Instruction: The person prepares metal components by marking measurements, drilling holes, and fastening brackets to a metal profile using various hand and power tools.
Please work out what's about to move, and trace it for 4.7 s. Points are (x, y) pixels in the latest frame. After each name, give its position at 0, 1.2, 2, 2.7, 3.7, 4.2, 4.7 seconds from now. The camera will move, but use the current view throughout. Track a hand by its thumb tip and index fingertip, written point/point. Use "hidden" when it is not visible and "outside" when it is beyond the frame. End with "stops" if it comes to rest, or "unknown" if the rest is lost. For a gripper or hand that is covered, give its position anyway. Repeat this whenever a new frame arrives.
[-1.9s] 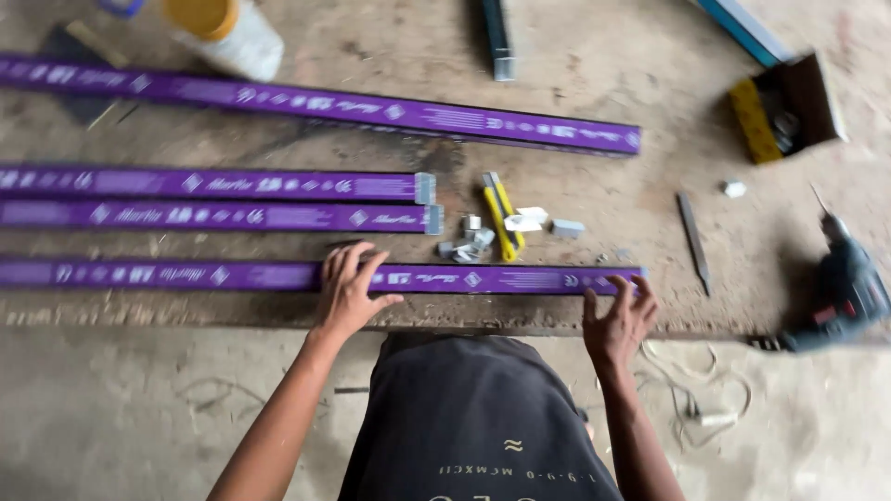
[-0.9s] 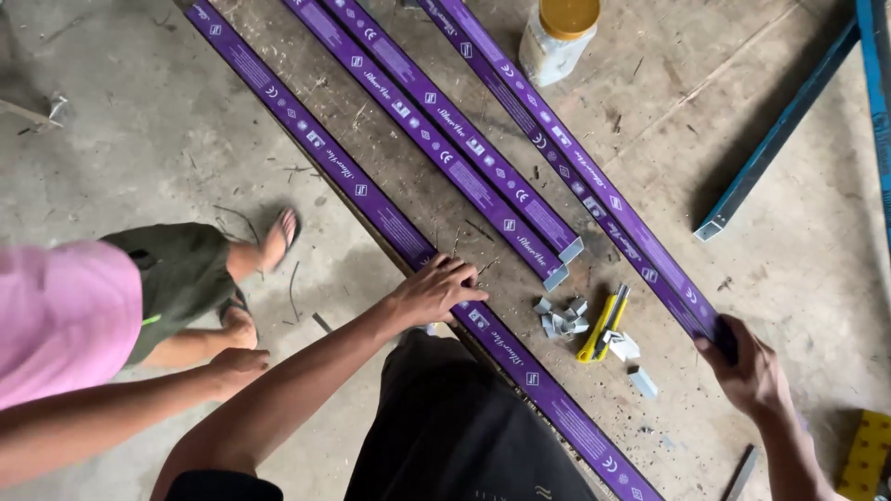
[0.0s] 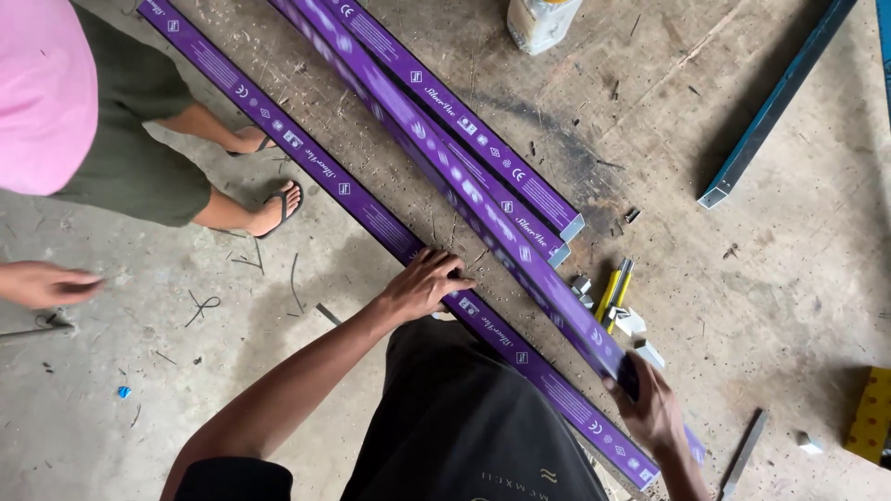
black metal profile with purple film: (397, 239) (405, 212) (401, 195) (448, 257) (506, 307) (514, 312) (467, 266)
black metal profile with purple film: (466, 195) (558, 125) stops
small aluminium angle bracket: (650, 354) (650, 354) (648, 352) (669, 479) (684, 463) (681, 461) hidden
left hand: (439, 291)/(473, 281) (452, 290)/(482, 268) (583, 197)/(605, 167) (606, 436)/(640, 422) (663, 475)/(678, 451) (674, 497)/(685, 452) (654, 462)/(666, 460)
right hand: (611, 383)/(619, 360) (573, 400)/(595, 361) (634, 346)/(651, 339) (656, 481)/(677, 481) (664, 472)/(690, 459) (670, 469)/(688, 450) (666, 472)/(660, 487)

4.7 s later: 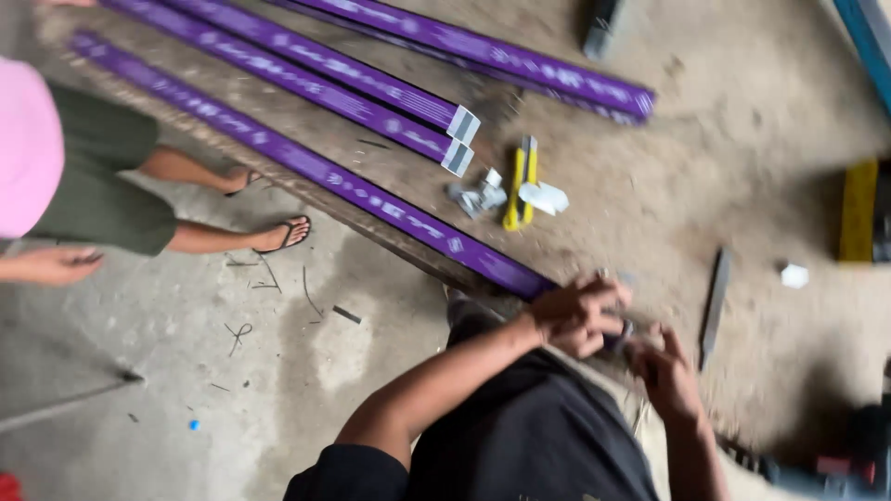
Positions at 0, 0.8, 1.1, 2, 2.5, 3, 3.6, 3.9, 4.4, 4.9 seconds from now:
black metal profile with purple film: (355, 192) (340, 180) (341, 180) (341, 182) (343, 179) (363, 194) (414, 211) (353, 179) (362, 178) (354, 192)
left hand: (600, 335)/(612, 330) (618, 316)/(618, 308) (613, 330)/(622, 314) (616, 357)/(645, 309) (625, 321)/(639, 308) (628, 358)/(640, 323) (618, 342)/(642, 310) (630, 351)/(637, 323) (627, 342)/(655, 306) (624, 356)/(640, 326)
right hand: (636, 351)/(636, 368) (350, 297)/(353, 303) (408, 349)/(408, 353) unknown

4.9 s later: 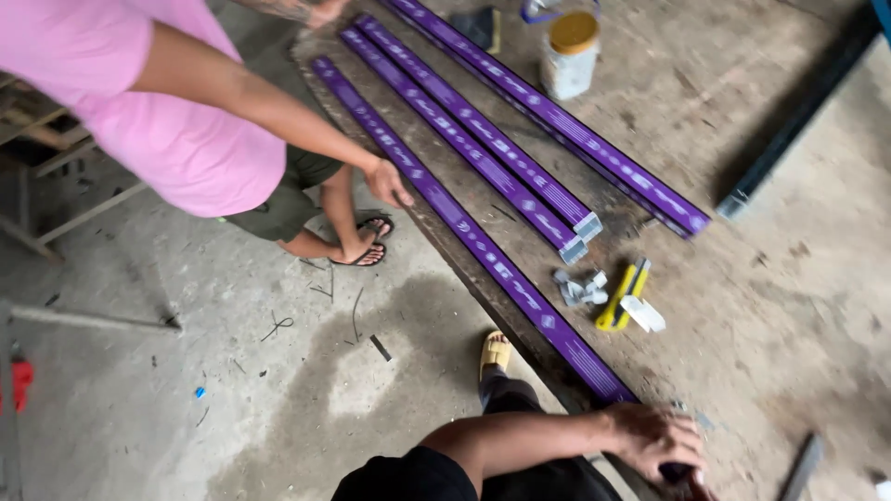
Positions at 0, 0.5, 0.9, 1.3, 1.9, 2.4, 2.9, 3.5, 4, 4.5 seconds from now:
black metal profile with purple film: (473, 239) (551, 285) (561, 292) (538, 278) (524, 265) (561, 291) (606, 315) (591, 303) (530, 262) (527, 260)
small aluminium angle bracket: hidden (694, 467) (695, 467) (738, 496) (764, 459) stops
left hand: (672, 494)/(697, 469) (686, 482)/(734, 454) (690, 474)/(719, 459) (665, 471)/(704, 456) (693, 454)/(696, 453) (693, 436)/(679, 439) (710, 455)/(699, 445) (700, 454)/(704, 439) (679, 460)/(692, 432) (669, 457)/(683, 434)

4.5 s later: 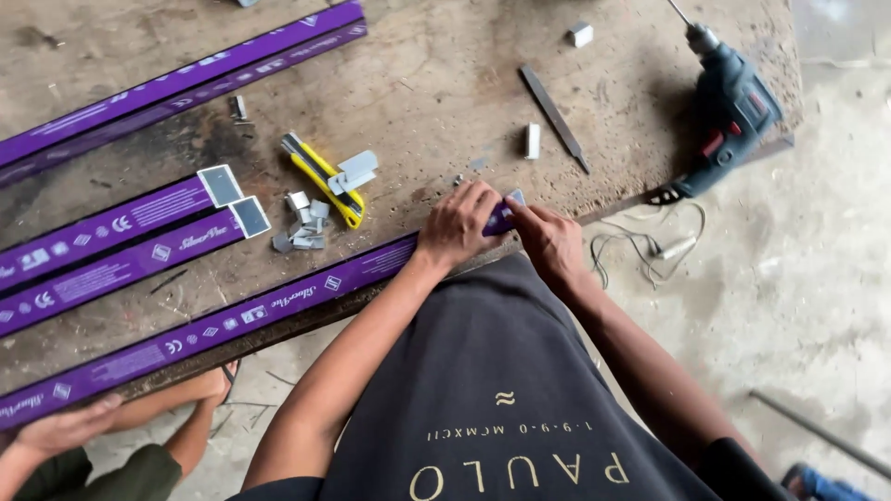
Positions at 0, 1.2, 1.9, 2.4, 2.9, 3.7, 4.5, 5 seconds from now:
left hand: (510, 233)/(496, 210) (499, 233)/(491, 206) (500, 236)/(491, 206) (502, 239)/(493, 209) (506, 238)/(495, 209) (512, 225)/(505, 205) (487, 225)/(472, 225) (496, 250)/(498, 225)
right hand: (514, 220)/(511, 211) (517, 208)/(515, 205) (520, 204)/(524, 206) (527, 209)/(522, 209) (512, 212)/(512, 205) (515, 215)/(517, 221) (515, 221)/(516, 224) (731, 149)/(764, 150)

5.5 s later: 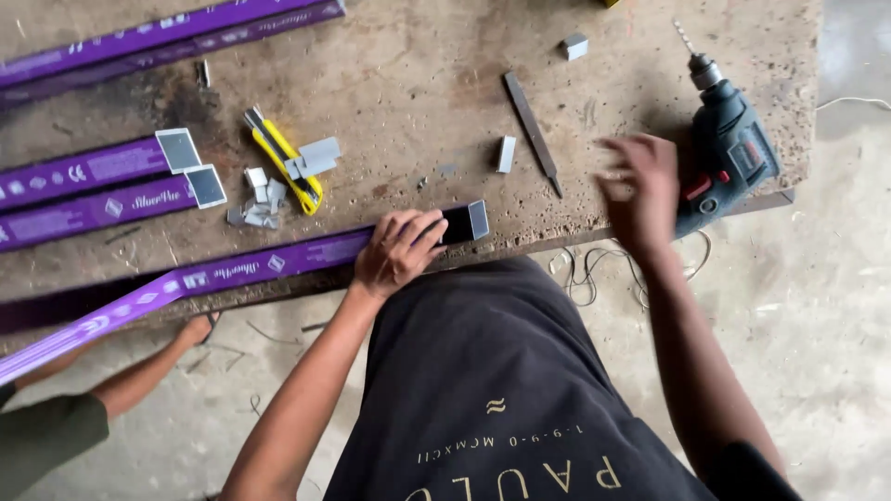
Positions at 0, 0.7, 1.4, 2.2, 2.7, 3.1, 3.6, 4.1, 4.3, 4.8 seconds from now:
black metal profile with purple film: (244, 273) (209, 282) (201, 275) (195, 277) (228, 267) (244, 267) (225, 265) (213, 261) stops
small aluminium angle bracket: (507, 153) (517, 202) (476, 214) (475, 205) (603, 145) stops
blue-green corded power drill: (731, 150) (731, 150) (731, 150) (731, 150) (731, 150) (724, 151) (669, 301) (511, 334) (505, 335) (500, 329)
left hand: (446, 249)/(445, 223) (372, 334)/(380, 324) (453, 238)/(456, 195) (466, 226)/(470, 192) (468, 237)/(461, 198) (472, 242)/(463, 199) (447, 238)/(453, 226) (437, 226)/(453, 230) stops
right hand: (607, 163)/(624, 129) (515, 203)/(531, 201) (465, 223)/(484, 228) (462, 224)/(480, 194) (661, 154)/(706, 140) (699, 187)/(709, 175) (640, 380)/(648, 320) (534, 414)/(531, 313) (524, 411)/(521, 316) (493, 396)/(517, 303)

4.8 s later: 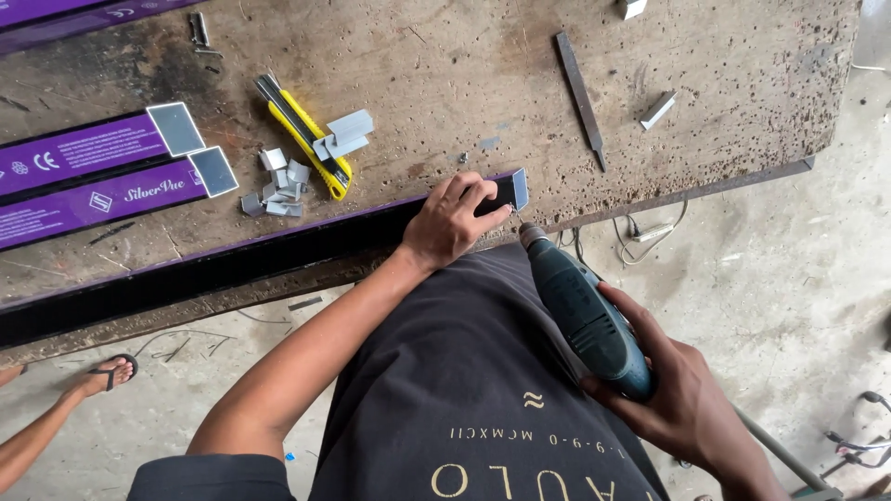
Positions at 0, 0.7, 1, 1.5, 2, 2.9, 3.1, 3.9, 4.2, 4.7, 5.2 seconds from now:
blue-green corded power drill: (588, 317) (574, 276) (564, 287) (574, 280) (580, 275) (563, 264) (595, 281) (579, 281) stops
left hand: (491, 203)/(507, 208) (494, 223)/(493, 172) (493, 222)/(492, 174) (493, 221)/(492, 170) (491, 222)/(492, 171) (489, 219)/(486, 172) (490, 224)/(491, 175) (489, 220)/(501, 190) stops
right hand: (586, 386)/(602, 289) (621, 367)/(585, 257) (617, 390)/(584, 267) (637, 376)/(589, 256) (632, 360)/(595, 253) (628, 346)/(580, 242) (643, 373)/(612, 256) (615, 373)/(597, 262) stops

